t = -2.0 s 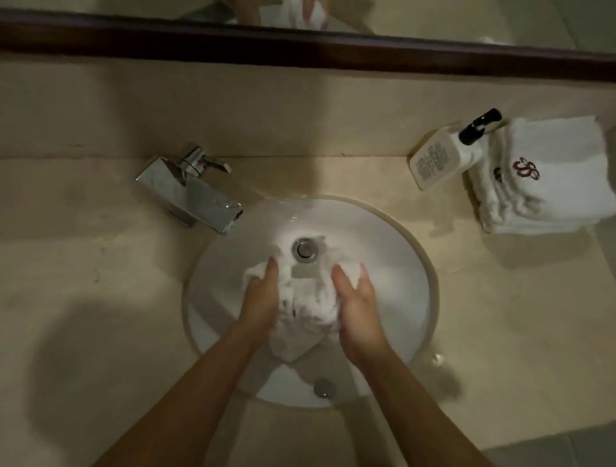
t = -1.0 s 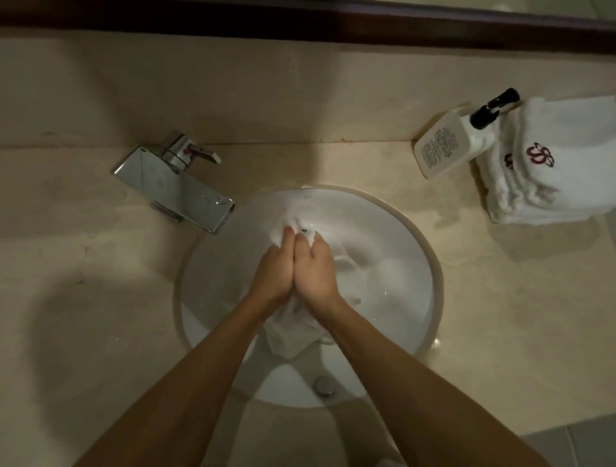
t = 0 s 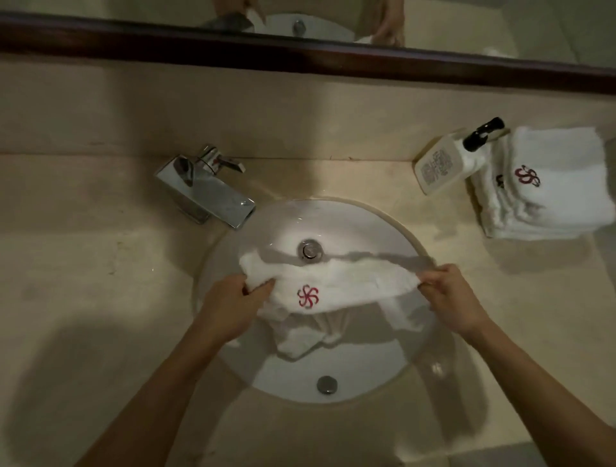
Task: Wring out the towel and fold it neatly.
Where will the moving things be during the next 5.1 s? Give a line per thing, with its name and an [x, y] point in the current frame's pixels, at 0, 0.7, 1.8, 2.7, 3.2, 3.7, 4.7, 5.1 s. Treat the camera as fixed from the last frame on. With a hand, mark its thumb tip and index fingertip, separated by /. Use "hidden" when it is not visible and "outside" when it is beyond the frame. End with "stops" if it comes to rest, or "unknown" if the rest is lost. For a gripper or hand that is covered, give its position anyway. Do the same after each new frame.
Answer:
wet white towel with red logo: [322, 297] [313, 311] [315, 304] [296, 306] [301, 299] [306, 294] [318, 299] [298, 315]
left hand: [270, 279]/[262, 298] [257, 276]/[265, 290] [257, 278]/[266, 281] [293, 254]/[309, 273] [307, 248]/[313, 271] [299, 244]/[314, 261] [317, 272]/[325, 293] [298, 265]/[305, 286]
right hand: [419, 284]/[407, 288] [380, 311]/[385, 324] [379, 321]/[384, 321] [310, 268]/[296, 279] [318, 255]/[304, 260] [320, 233]/[310, 245] [332, 262]/[320, 277] [308, 258]/[300, 270]

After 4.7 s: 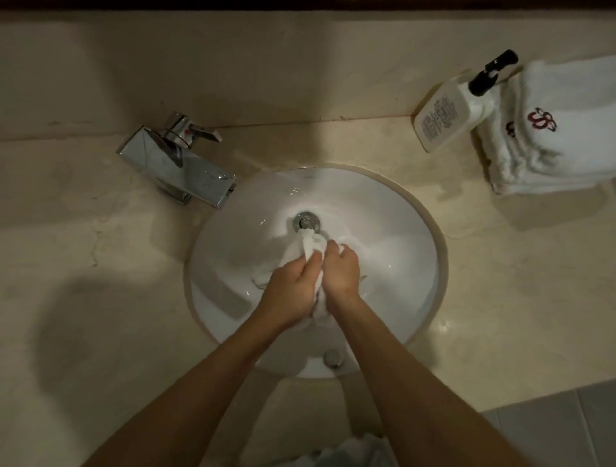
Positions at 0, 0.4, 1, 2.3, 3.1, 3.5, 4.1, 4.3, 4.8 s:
wet white towel with red logo: [317, 274] [298, 292] [309, 289] [316, 305] [307, 274] [308, 265] [303, 260] [303, 258] [305, 273]
left hand: [313, 247]/[324, 268] [293, 240]/[303, 262] [316, 212]/[321, 237] [297, 271]/[310, 284] [308, 243]/[324, 261] [305, 229]/[313, 251] [309, 235]/[316, 253] [288, 240]/[300, 248] [299, 261]/[309, 272]
right hand: [328, 234]/[317, 251] [303, 232]/[296, 246] [324, 226]/[315, 231] [339, 265]/[316, 275] [310, 245]/[299, 253] [314, 225]/[304, 239] [327, 223]/[316, 232] [321, 242]/[310, 242] [315, 259]/[295, 271]

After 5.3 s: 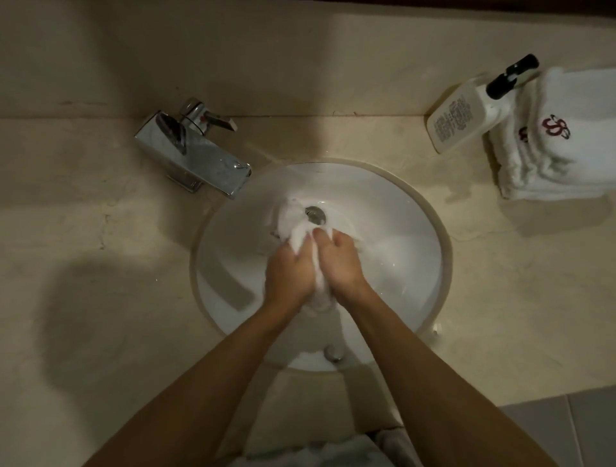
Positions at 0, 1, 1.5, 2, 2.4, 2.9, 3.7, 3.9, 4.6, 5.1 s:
wet white towel with red logo: [315, 258] [317, 248] [305, 244] [315, 257] [318, 270] [307, 258] [300, 267] [326, 249] [322, 260] [309, 266]
left hand: [297, 226]/[301, 243] [310, 220]/[318, 236] [290, 216]/[300, 229] [264, 255]/[276, 244] [292, 260]/[294, 263] [306, 215]/[314, 241] [303, 205]/[313, 234] [330, 208]/[336, 226] [267, 239]/[296, 242] [291, 222]/[324, 242]
right hand: [313, 229]/[305, 240] [324, 221]/[316, 227] [304, 227]/[293, 236] [369, 243]/[346, 233] [353, 251]/[336, 258] [316, 215]/[306, 231] [309, 210]/[301, 223] [336, 217]/[318, 224] [376, 243]/[352, 230] [315, 234]/[308, 254]

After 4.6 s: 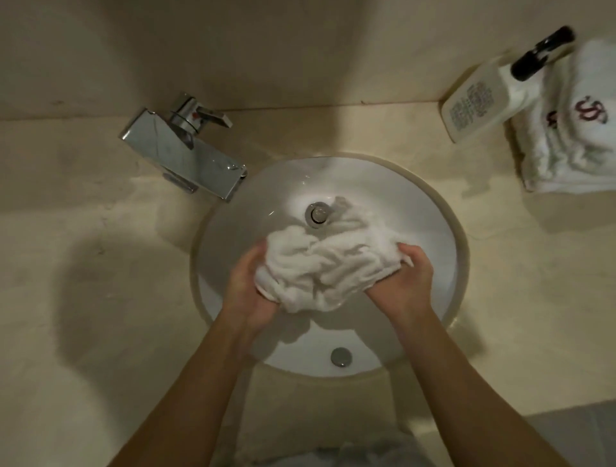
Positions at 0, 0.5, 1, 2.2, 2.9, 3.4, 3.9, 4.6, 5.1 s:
wet white towel with red logo: [327, 262] [312, 271] [324, 263] [314, 264] [318, 277] [303, 279] [314, 282] [302, 287] [311, 259]
left hand: [268, 241]/[299, 243] [293, 224]/[329, 245] [313, 224]/[325, 248] [302, 226]/[312, 245] [272, 264]/[292, 258] [294, 234]/[309, 248] [302, 223]/[316, 252] [301, 220]/[315, 246] [271, 255]/[282, 252]
right hand: [385, 244]/[360, 228] [318, 238]/[311, 259] [330, 211]/[319, 228] [321, 222]/[308, 232] [366, 269]/[359, 255] [314, 240]/[306, 244] [323, 203]/[317, 213] [318, 218]/[305, 234] [363, 221]/[347, 213]

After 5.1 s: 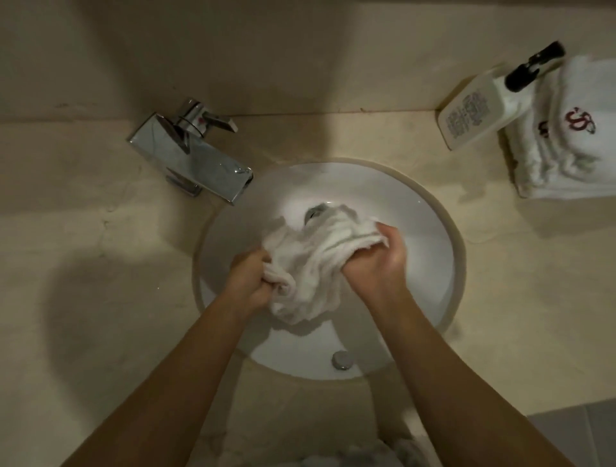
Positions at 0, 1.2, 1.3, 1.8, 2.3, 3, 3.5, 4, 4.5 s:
wet white towel with red logo: [313, 262] [306, 270] [309, 269] [314, 269] [312, 261] [285, 271] [311, 257] [315, 268] [322, 269]
left hand: [273, 258]/[284, 256] [300, 206]/[312, 222] [305, 204]/[318, 224] [308, 200]/[321, 216] [281, 226]/[313, 232] [277, 191]/[294, 209] [302, 187]/[302, 208] [306, 220]/[331, 229] [276, 229]/[287, 236]
right hand: [364, 225]/[347, 217] [320, 202]/[318, 209] [324, 200]/[320, 205] [317, 194]/[309, 205] [347, 212]/[334, 214] [286, 190]/[283, 197] [336, 189]/[322, 195] [332, 233]/[308, 255] [355, 216]/[358, 203]

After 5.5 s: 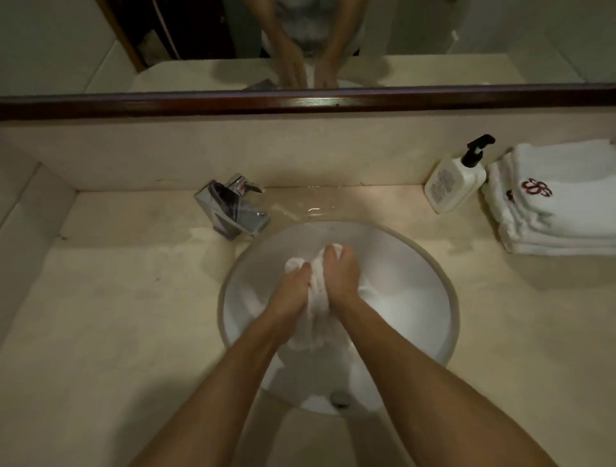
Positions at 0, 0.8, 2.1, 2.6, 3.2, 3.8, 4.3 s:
wet white towel with red logo: [316, 300] [308, 298] [292, 282] [294, 297] [307, 324] [294, 298] [295, 290]
left hand: [307, 262]/[321, 274] [290, 288]/[285, 265] [283, 255]/[278, 242] [301, 268]/[285, 269] [315, 282]/[304, 254] [268, 252]/[273, 254] [236, 248]/[248, 246]
right hand: [327, 242]/[321, 253] [312, 277]/[311, 268] [254, 176]/[257, 181] [318, 273]/[295, 288] [331, 307]/[340, 300] [301, 273]/[312, 258] [327, 255]/[339, 256]

